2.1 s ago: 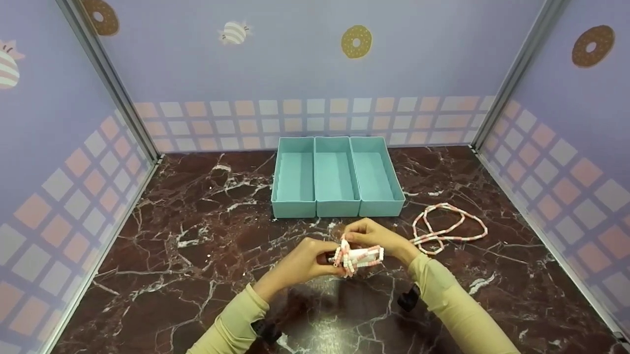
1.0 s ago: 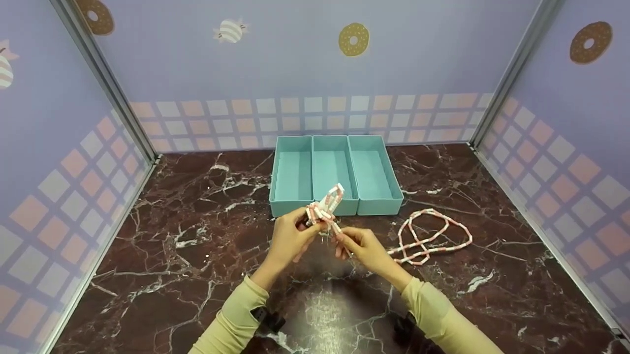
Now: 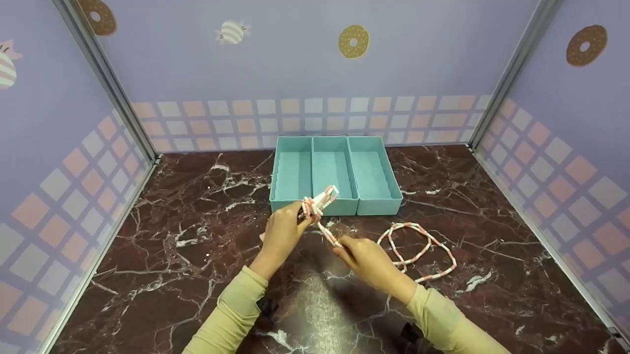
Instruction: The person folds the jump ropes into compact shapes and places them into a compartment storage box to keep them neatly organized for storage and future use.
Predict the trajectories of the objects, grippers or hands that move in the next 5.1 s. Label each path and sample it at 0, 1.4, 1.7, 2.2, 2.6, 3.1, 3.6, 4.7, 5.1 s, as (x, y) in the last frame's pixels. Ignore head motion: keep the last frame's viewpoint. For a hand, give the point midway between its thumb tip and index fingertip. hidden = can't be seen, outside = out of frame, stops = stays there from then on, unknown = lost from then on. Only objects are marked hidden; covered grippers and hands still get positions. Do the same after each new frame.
pink and white beaded jump rope: (313, 208) (320, 226) (331, 239) (341, 258) (347, 265) (347, 253) (339, 224) (313, 201) (317, 204)
left hand: (307, 210) (309, 222) (316, 233) (328, 252) (335, 263) (342, 249) (334, 226) (308, 203) (309, 205)
right hand: (335, 247) (343, 244) (343, 240) (344, 232) (348, 230) (347, 227) (344, 224) (340, 238) (347, 241)

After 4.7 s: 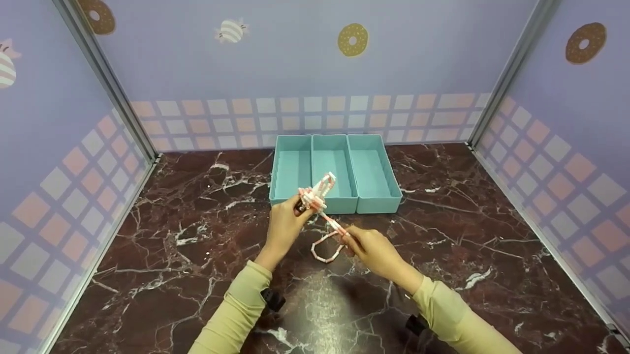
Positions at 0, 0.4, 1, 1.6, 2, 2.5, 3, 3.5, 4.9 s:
pink and white beaded jump rope: (313, 200) (316, 202) (327, 212) (339, 243) (350, 259) (355, 257) (348, 228) (342, 221) (316, 206)
left hand: (307, 201) (309, 203) (317, 209) (329, 239) (337, 258) (347, 256) (341, 228) (335, 224) (313, 209)
right hand: (339, 236) (347, 239) (349, 237) (350, 235) (353, 240) (358, 231) (356, 224) (356, 224) (360, 234)

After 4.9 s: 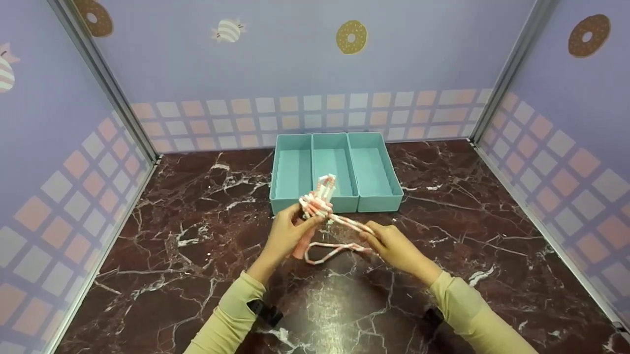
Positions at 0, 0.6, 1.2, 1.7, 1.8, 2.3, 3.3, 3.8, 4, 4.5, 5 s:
pink and white beaded jump rope: (316, 206) (302, 197) (303, 194) (321, 204) (326, 207) (344, 239) (355, 245) (349, 224) (341, 214) (328, 200) (325, 199)
left hand: (314, 208) (300, 203) (302, 201) (315, 209) (319, 214) (334, 245) (345, 253) (341, 229) (335, 221) (325, 209) (322, 209)
right hand: (361, 234) (367, 227) (373, 221) (366, 229) (364, 230) (353, 228) (349, 217) unknown

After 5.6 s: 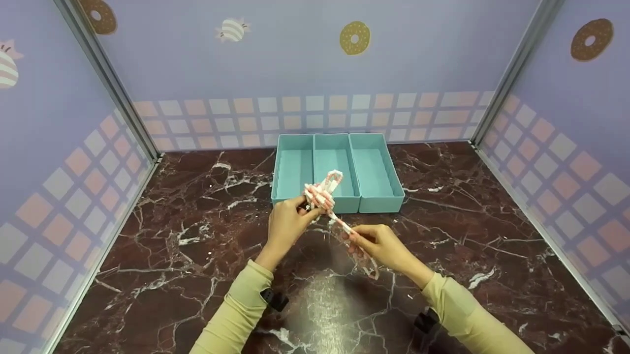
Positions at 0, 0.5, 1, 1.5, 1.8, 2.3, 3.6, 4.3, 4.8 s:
pink and white beaded jump rope: (319, 198) (322, 204) (330, 221) (341, 238) (346, 246) (348, 248) (347, 241) stops
left hand: (313, 209) (313, 213) (319, 229) (325, 244) (328, 252) (330, 255) (343, 247) stops
right hand: (343, 236) (347, 245) (354, 241) (352, 231) (351, 230) (348, 229) (348, 223) stops

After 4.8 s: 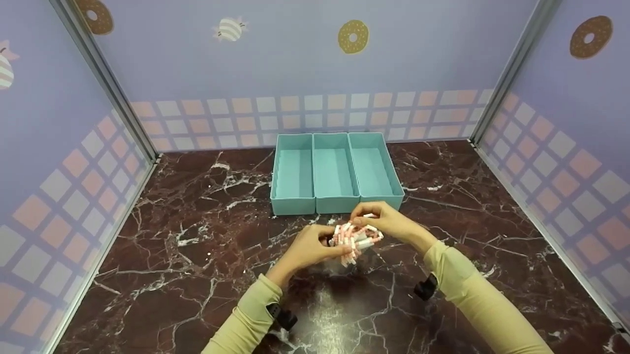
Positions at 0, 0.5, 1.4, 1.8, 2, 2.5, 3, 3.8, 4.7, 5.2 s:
pink and white beaded jump rope: (346, 241) (346, 238) (338, 225) (337, 225) (336, 225) (338, 226) (337, 224) (338, 224) (340, 227) (343, 229)
left hand: (342, 243) (343, 237) (332, 224) (328, 223) (329, 223) (333, 224) (331, 223) (334, 221) (335, 228) (335, 230)
right hand: (348, 219) (353, 213) (359, 217) (361, 217) (362, 224) (363, 230) (355, 227) (349, 223) (354, 209) (356, 217)

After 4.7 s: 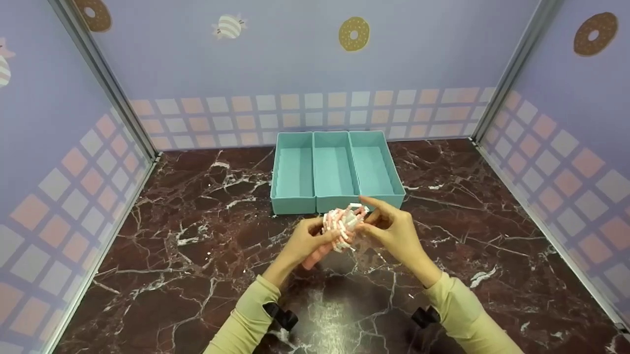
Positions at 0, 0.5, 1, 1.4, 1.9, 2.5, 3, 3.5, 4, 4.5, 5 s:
pink and white beaded jump rope: (341, 227) (343, 229) (343, 225) (344, 226) (346, 223) (344, 214) (339, 212) (341, 215) (341, 216) (346, 224) (346, 229)
right hand: (355, 209) (357, 217) (357, 215) (359, 218) (364, 221) (369, 211) (361, 210) (363, 212) (359, 211) (359, 223) (364, 231)

